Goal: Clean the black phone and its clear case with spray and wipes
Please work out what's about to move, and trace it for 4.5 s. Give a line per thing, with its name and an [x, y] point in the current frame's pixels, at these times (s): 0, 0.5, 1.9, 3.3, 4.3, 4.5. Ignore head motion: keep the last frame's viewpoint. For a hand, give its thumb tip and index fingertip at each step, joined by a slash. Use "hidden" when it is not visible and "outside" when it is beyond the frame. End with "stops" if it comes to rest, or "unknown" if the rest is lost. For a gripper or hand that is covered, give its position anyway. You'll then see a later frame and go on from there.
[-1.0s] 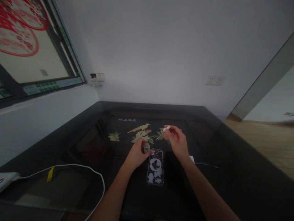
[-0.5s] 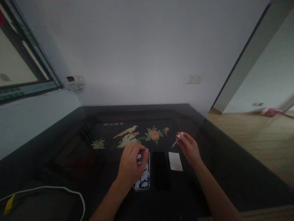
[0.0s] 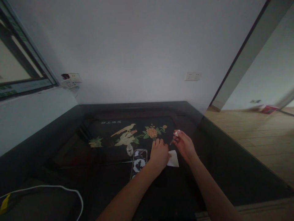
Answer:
white spray pump cap with tube: [176, 134] [173, 135] [158, 145] [170, 135] [128, 137] [128, 136]
white folded wipe: [173, 159] [156, 158] [155, 160] [153, 161] [155, 167] [155, 167]
left hand: [172, 155]/[169, 152] [158, 155]/[153, 149] [153, 155]/[155, 150] [153, 155]/[154, 151] [151, 162]/[157, 156] [152, 162]/[157, 157]
right hand: [177, 132]/[176, 132] [174, 133]/[173, 132] [159, 141]/[155, 145] [172, 131]/[170, 132] [126, 140]/[127, 137] [126, 138]/[126, 134]

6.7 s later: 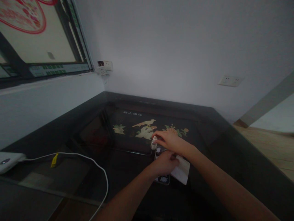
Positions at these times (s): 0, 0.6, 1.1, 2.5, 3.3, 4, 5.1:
white folded wipe: [181, 170] [180, 164] [181, 158] [176, 148] [190, 144] [172, 172] [178, 146]
clear phone case with stickers: [163, 177] [163, 177] [163, 177] [175, 164] [173, 161] stops
left hand: [177, 163]/[182, 160] [176, 156]/[180, 153] [176, 152]/[174, 155] [172, 153]/[169, 153] [171, 153]/[166, 152] [169, 153]/[166, 152] [170, 148]/[179, 155]
right hand: [155, 142]/[152, 139] [181, 137]/[181, 139] [185, 149]/[184, 154] [182, 157]/[179, 155] [199, 144]/[197, 146] [178, 172]/[178, 171] [182, 158]/[181, 156]

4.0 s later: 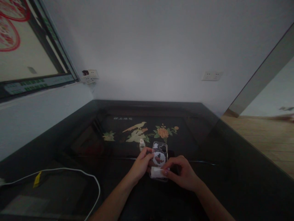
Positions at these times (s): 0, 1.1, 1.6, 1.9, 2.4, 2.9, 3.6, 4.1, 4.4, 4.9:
white folded wipe: [158, 173] [161, 146] [161, 168] [177, 141] [173, 140] [147, 182] [173, 141] [151, 179] [169, 175] [178, 142]
clear phone case with stickers: [159, 160] [159, 162] [155, 156] [157, 160] [156, 159] [155, 155] [156, 160] [156, 155] [155, 158] [158, 167]
left hand: [155, 154]/[154, 153] [154, 149]/[164, 155] [151, 147]/[164, 151] [152, 148]/[166, 154] [152, 148]/[166, 153] [150, 147]/[164, 151] [151, 149]/[166, 153] [151, 148]/[164, 151] [152, 149]/[163, 153] [164, 163]/[155, 160]
right hand: [162, 172]/[164, 171] [166, 157]/[164, 156] [167, 164]/[167, 166] [186, 143]/[186, 145] [179, 149]/[179, 149] [156, 196]/[151, 193] [178, 147]/[178, 146] [161, 188]/[160, 187] [175, 158]/[175, 164] [186, 138]/[184, 141]

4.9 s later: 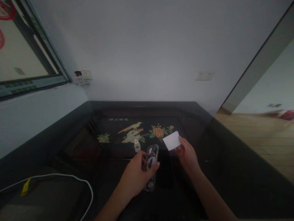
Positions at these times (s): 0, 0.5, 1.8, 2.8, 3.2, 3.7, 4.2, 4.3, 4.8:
white folded wipe: [172, 141] [167, 142] [175, 138] [180, 136] [174, 138] [162, 141] [150, 172] [151, 179] [165, 140]
clear phone case with stickers: [151, 167] [149, 165] [145, 181] stops
black phone: hidden [165, 170] [167, 163] [167, 163] [162, 164] [158, 165] [155, 156] [155, 157] [159, 164]
left hand: [157, 163]/[150, 160] [154, 165]/[142, 157] [176, 166]/[163, 159] [176, 161]/[160, 155] [174, 166]/[165, 154] [155, 150]/[160, 147] [149, 144]/[159, 145] [149, 144]/[160, 146] [155, 148]/[162, 147]
right hand: [179, 137]/[178, 140] [174, 139]/[173, 143] [182, 136]/[180, 139] [188, 135]/[185, 138] [183, 136]/[181, 139] [168, 148]/[167, 148] [156, 178]/[153, 178] [156, 177]/[156, 178] [171, 144]/[171, 145]

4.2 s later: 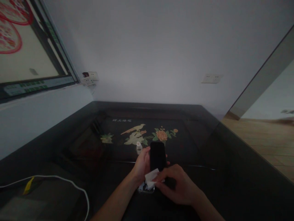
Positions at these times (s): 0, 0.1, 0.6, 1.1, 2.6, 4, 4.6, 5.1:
white folded wipe: [152, 178] [153, 185] [169, 145] [154, 172] [174, 145] [180, 141] [153, 174] [177, 148]
black phone: [158, 161] [158, 161] [162, 170] [157, 159] [156, 166] [158, 165] [154, 157] [158, 164]
left hand: [152, 148]/[162, 149] [153, 148]/[163, 150] [159, 153]/[166, 151] [151, 146]/[161, 145] [158, 151]/[166, 156] [154, 149]/[168, 154] [148, 145]/[162, 147] [155, 148]/[166, 154]
right hand: [158, 184]/[156, 184] [159, 184]/[159, 184] [176, 150]/[175, 150] [160, 177]/[157, 176] [175, 149]/[175, 150] [182, 146]/[182, 147] [158, 187]/[152, 183] [182, 145]/[182, 149]

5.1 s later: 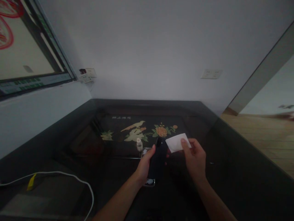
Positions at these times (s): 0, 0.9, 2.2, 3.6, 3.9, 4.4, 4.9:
white folded wipe: [177, 143] [156, 154] [161, 149] [171, 157] [168, 169] [184, 174] [167, 174]
black phone: [158, 160] [158, 165] [154, 158] [167, 164] [161, 163] [166, 161] [160, 162]
left hand: [155, 144]/[166, 149] [154, 144]/[162, 146] [148, 141]/[160, 142] [156, 144]/[161, 149] stops
right hand: [182, 141]/[182, 144] [161, 165]/[157, 163] [164, 159]/[161, 157] [177, 164]/[176, 162] [173, 182]/[168, 178] [189, 181]/[189, 179] [172, 186]/[166, 182]

